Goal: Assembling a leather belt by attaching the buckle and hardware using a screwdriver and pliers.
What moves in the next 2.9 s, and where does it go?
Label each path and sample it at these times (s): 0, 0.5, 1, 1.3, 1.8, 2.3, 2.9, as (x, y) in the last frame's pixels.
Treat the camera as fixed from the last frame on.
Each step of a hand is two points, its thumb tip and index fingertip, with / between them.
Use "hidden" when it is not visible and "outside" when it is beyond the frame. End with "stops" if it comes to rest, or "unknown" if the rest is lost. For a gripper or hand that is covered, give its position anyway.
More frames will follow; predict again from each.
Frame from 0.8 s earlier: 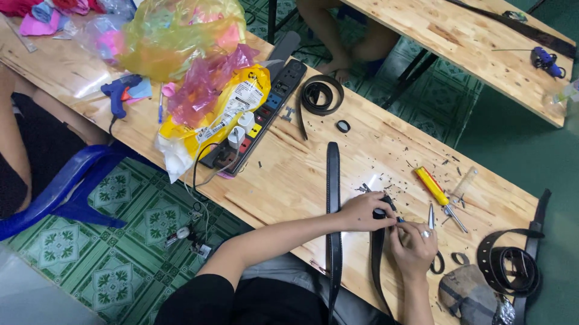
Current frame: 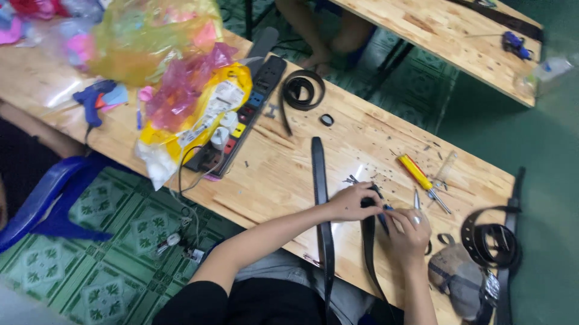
long black leather belt with buckle: (368, 231) (370, 230) (369, 231) (374, 232) (370, 251) (370, 226) (369, 219)
left hand: (380, 211)/(381, 209) (382, 209)/(381, 209) (381, 209)/(380, 208) (372, 196)/(383, 197) (354, 174)/(347, 165) (379, 191)/(378, 188) (382, 194)/(382, 194)
right hand: (386, 211)/(387, 212) outside outside (344, 198)/(340, 179) (365, 178)/(373, 160) (389, 185)/(405, 177) (384, 196)/(390, 191)

